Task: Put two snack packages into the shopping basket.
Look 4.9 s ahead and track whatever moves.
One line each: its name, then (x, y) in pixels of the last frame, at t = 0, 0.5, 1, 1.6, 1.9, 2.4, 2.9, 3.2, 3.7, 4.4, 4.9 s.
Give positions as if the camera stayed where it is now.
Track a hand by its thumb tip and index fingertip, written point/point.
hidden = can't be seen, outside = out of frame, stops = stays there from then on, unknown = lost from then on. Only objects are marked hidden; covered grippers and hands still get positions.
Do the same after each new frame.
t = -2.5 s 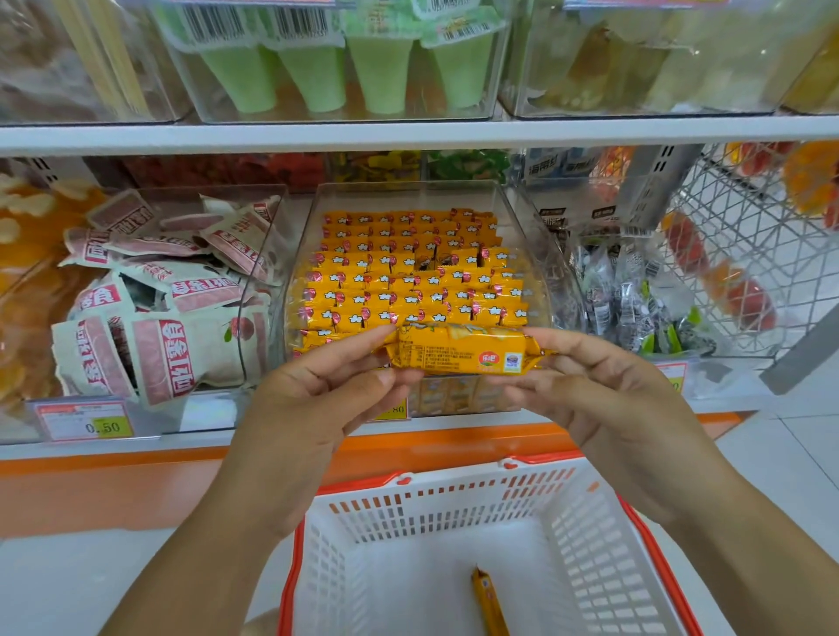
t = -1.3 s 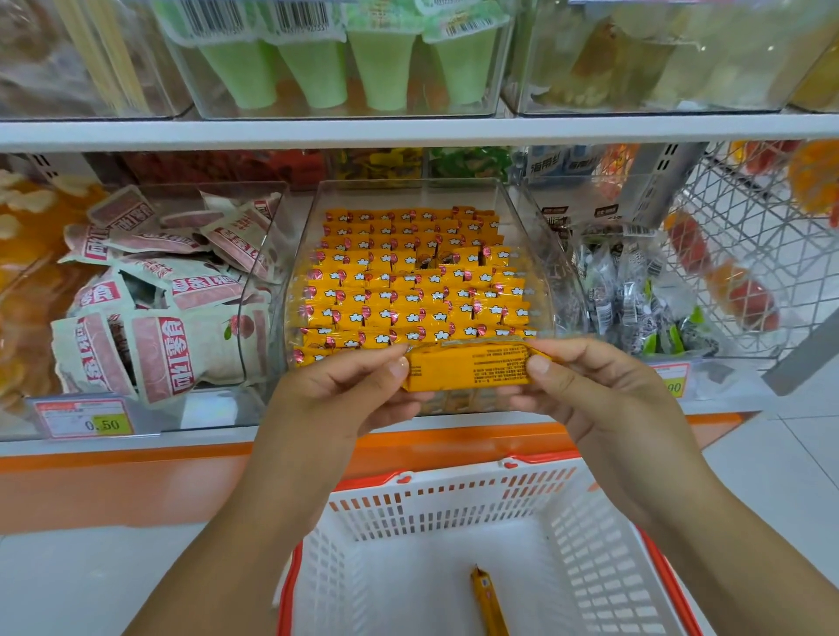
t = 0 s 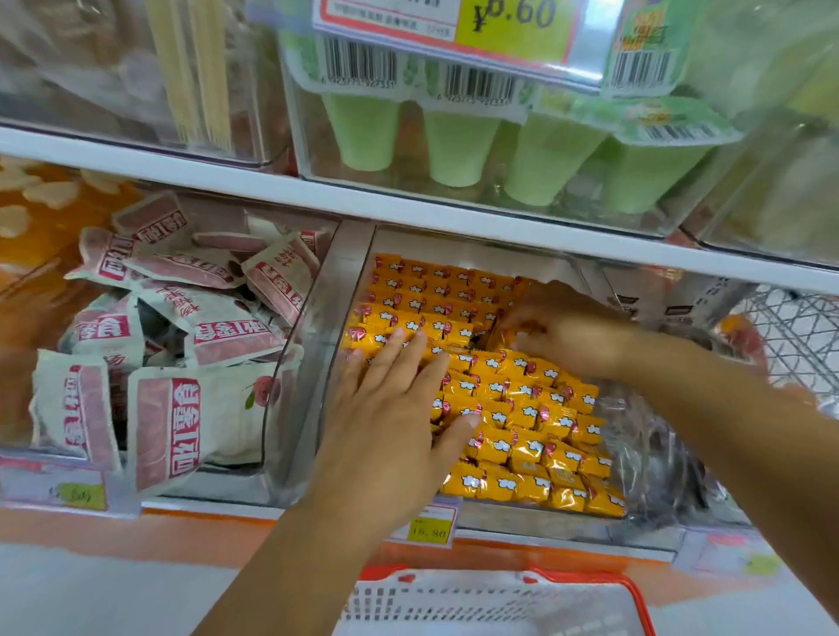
orange snack bar package: hidden hidden (505, 374) (615, 602) (599, 549) (593, 528) (589, 538) (585, 522) (587, 522) (594, 532) (588, 524)
left hand: (478, 410)/(450, 333) (481, 398)/(454, 324) (491, 425)/(464, 319) (542, 592)/(524, 513) (483, 534)/(510, 485) (479, 506)/(507, 502) (486, 497)/(520, 490) (495, 508)/(512, 481) (471, 502)/(501, 470) (487, 483)/(488, 448) (483, 496)/(504, 463)
right hand: (510, 340)/(496, 328) (439, 328)/(447, 318) (560, 374)/(557, 385) outside/(710, 606) (743, 619)/(654, 520) (738, 616)/(666, 536) (680, 561)/(693, 546) (652, 547)/(648, 517) (726, 596)/(649, 506) (725, 590)/(716, 541) (722, 604)/(662, 519)

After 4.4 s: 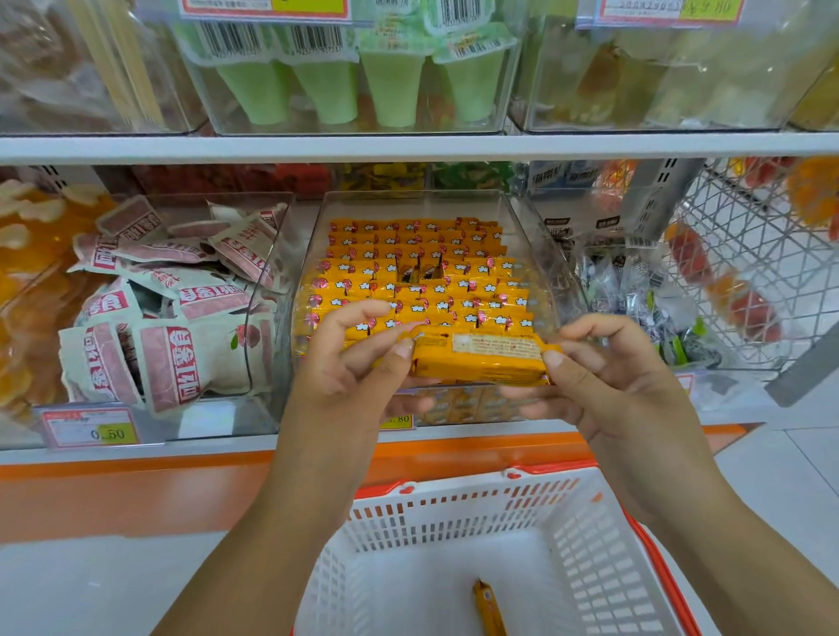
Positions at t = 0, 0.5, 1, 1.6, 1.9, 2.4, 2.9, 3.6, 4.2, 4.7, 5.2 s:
orange snack bar package: (480, 357) (479, 355) (482, 357) (431, 248) (425, 265) hidden hidden hidden hidden hidden hidden
orange snack bar package: hidden hidden hidden hidden hidden (383, 266) (454, 305) (482, 356) (478, 355) stops
left hand: (406, 344)/(403, 320) (406, 356)/(416, 328) (406, 334)/(429, 358) (399, 315)/(383, 274) (399, 311)/(380, 268) (407, 305)/(368, 256) (413, 310)/(404, 277) (412, 362)/(430, 320) (398, 357)/(427, 336) (402, 348)/(415, 334) (391, 357)/(409, 328)
right hand: (560, 365)/(562, 342) (562, 377)/(536, 344) (533, 355)/(527, 359) (437, 239)/(438, 219) (428, 271)/(431, 279) (377, 247)/(385, 249) (523, 307)/(522, 311) (561, 362)/(530, 334) (551, 362)/(536, 346) (552, 358)/(542, 347) (559, 374)/(535, 346)

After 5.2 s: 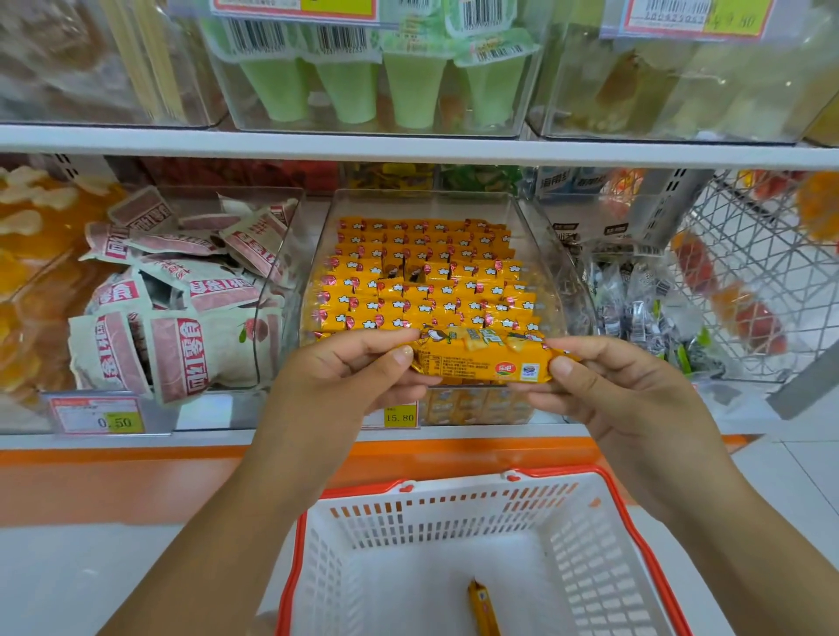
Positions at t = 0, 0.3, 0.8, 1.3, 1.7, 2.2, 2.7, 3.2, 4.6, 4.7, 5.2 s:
orange snack bar package: (482, 358) (481, 353) (490, 352) (490, 353) (489, 351) (434, 234) (410, 275) hidden hidden hidden hidden
orange snack bar package: hidden hidden hidden hidden hidden hidden hidden (373, 254) (491, 355) (490, 354) (487, 362)
left hand: (401, 356)/(420, 329) (408, 367)/(418, 332) (409, 341)/(403, 321) (417, 352)/(427, 333) (413, 330)/(427, 355) (412, 310)/(384, 268) (404, 314)/(384, 266) (406, 311)/(377, 260) (416, 373)/(438, 323) (417, 376)/(436, 325) (404, 347)/(408, 335)
right hand: (569, 380)/(545, 351) (570, 390)/(541, 348) (564, 366)/(570, 345) (568, 366)/(548, 340) (543, 356)/(549, 343) (447, 230)/(457, 223) (412, 266)/(406, 272) (377, 234)/(377, 237) (568, 378)/(541, 345) (570, 385)/(548, 347) (576, 370)/(587, 354)

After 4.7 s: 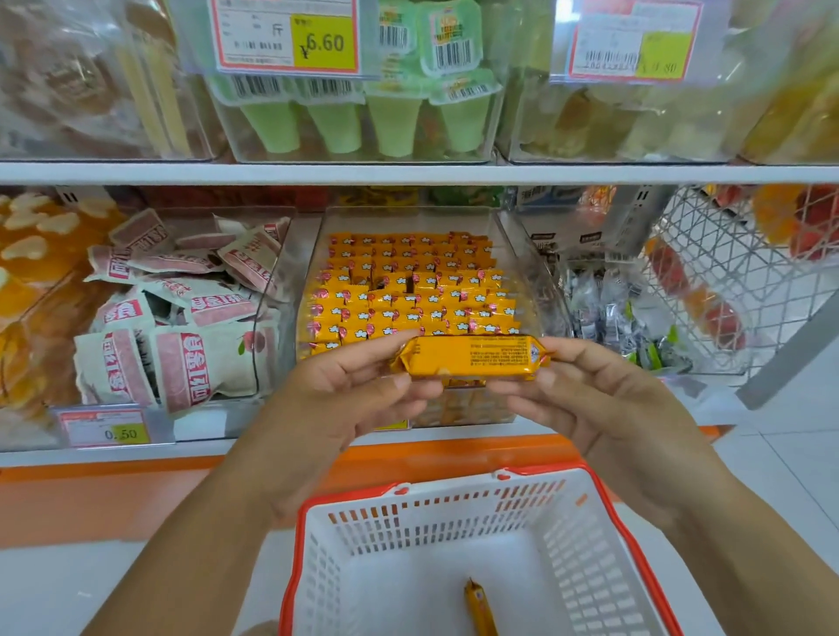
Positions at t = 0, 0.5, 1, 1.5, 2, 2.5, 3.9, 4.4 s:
orange snack bar package: (471, 355) (467, 362) (471, 361) (469, 363) (466, 370) (467, 368) (383, 260) (383, 283)
left hand: (405, 377)/(421, 331) (392, 352)/(396, 341) (407, 373)/(412, 343) (390, 374)/(406, 343) (397, 353)/(397, 337) (399, 372)/(409, 336) (322, 331)/(298, 294) (319, 318)/(300, 276)
right hand: (542, 380)/(523, 348) (545, 367)/(556, 352) (543, 375)/(530, 353) (540, 388)/(518, 356) (540, 384)/(538, 364) (538, 380)/(520, 355) (379, 257)/(382, 234) (385, 274)/(380, 275)

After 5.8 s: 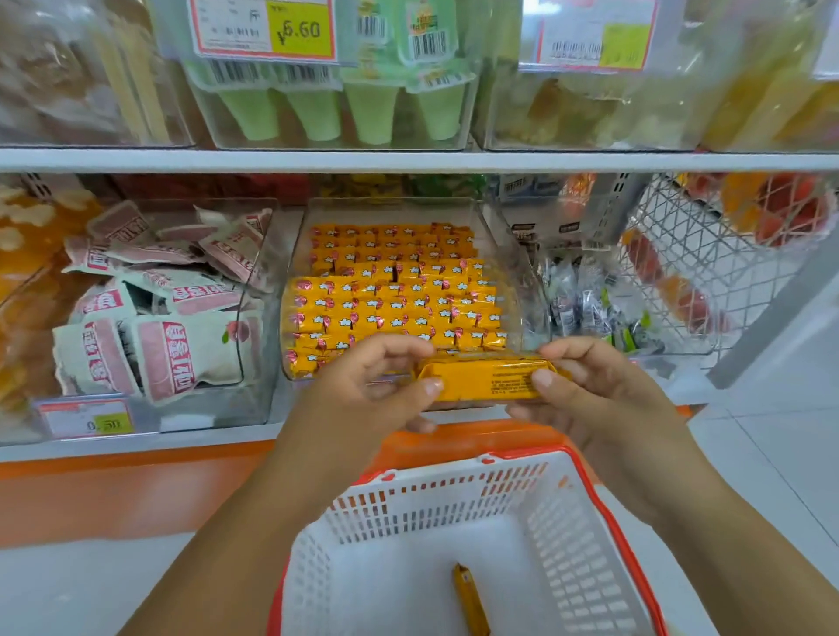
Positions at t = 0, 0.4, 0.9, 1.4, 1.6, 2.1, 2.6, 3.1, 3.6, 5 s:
orange snack bar package: (485, 379) (470, 361) (460, 358) (457, 349) (455, 352) (452, 347) (451, 356) (451, 361) (452, 350) (346, 272)
left hand: (439, 385)/(442, 353) (396, 358)/(424, 336) (391, 354)/(411, 372) (398, 353)/(403, 334) (396, 370)/(398, 340) (383, 370)/(393, 333) (380, 350)/(380, 347) (392, 371)/(398, 343) (390, 373)/(397, 333) (376, 332)/(358, 290)
right hand: (540, 378)/(535, 360) (538, 361)/(509, 341) (525, 349)/(507, 351) (522, 358)/(506, 341) (518, 368)/(505, 344) (511, 372)/(500, 345) (523, 364)/(523, 367) (506, 368)/(497, 344) (514, 379)/(494, 333) (346, 270)/(342, 267)

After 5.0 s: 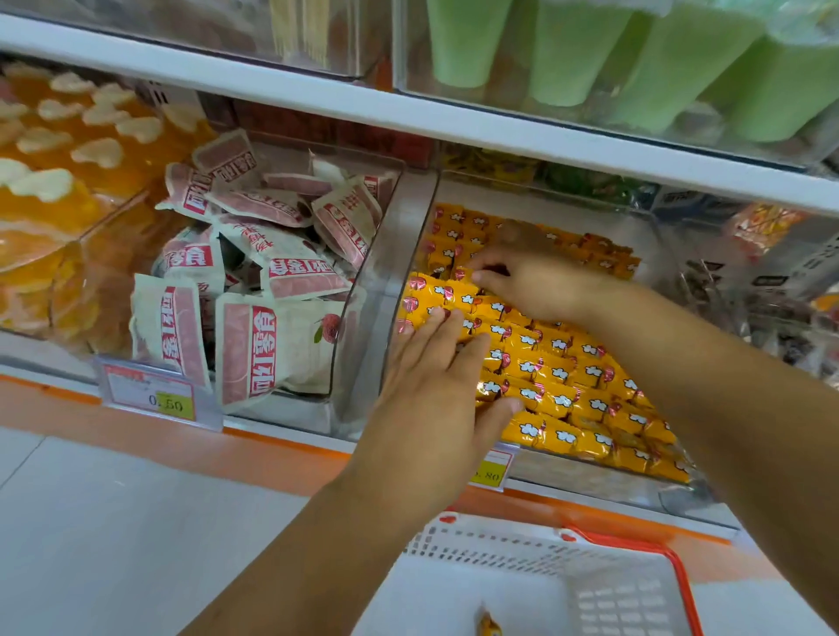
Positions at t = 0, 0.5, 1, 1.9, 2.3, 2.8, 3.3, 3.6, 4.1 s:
orange snack bar package: hidden (439, 250) (455, 238) (510, 314) (607, 522) (665, 531) (693, 538) (690, 520) (680, 512)
left hand: (523, 396)/(491, 312) (522, 401)/(495, 313) (523, 390)/(495, 304) (461, 341)/(431, 283) (533, 500)/(527, 442) (558, 526)/(586, 450) (551, 450)/(554, 469) (561, 457)/(598, 455) (547, 475)/(578, 448)
right hand: (471, 272)/(462, 265) (438, 237)/(447, 233) (475, 222)/(470, 216) (609, 293)/(595, 292) (757, 600)/(714, 525) (830, 615)/(721, 522) outside/(822, 589) outside/(812, 560) outside/(786, 546)

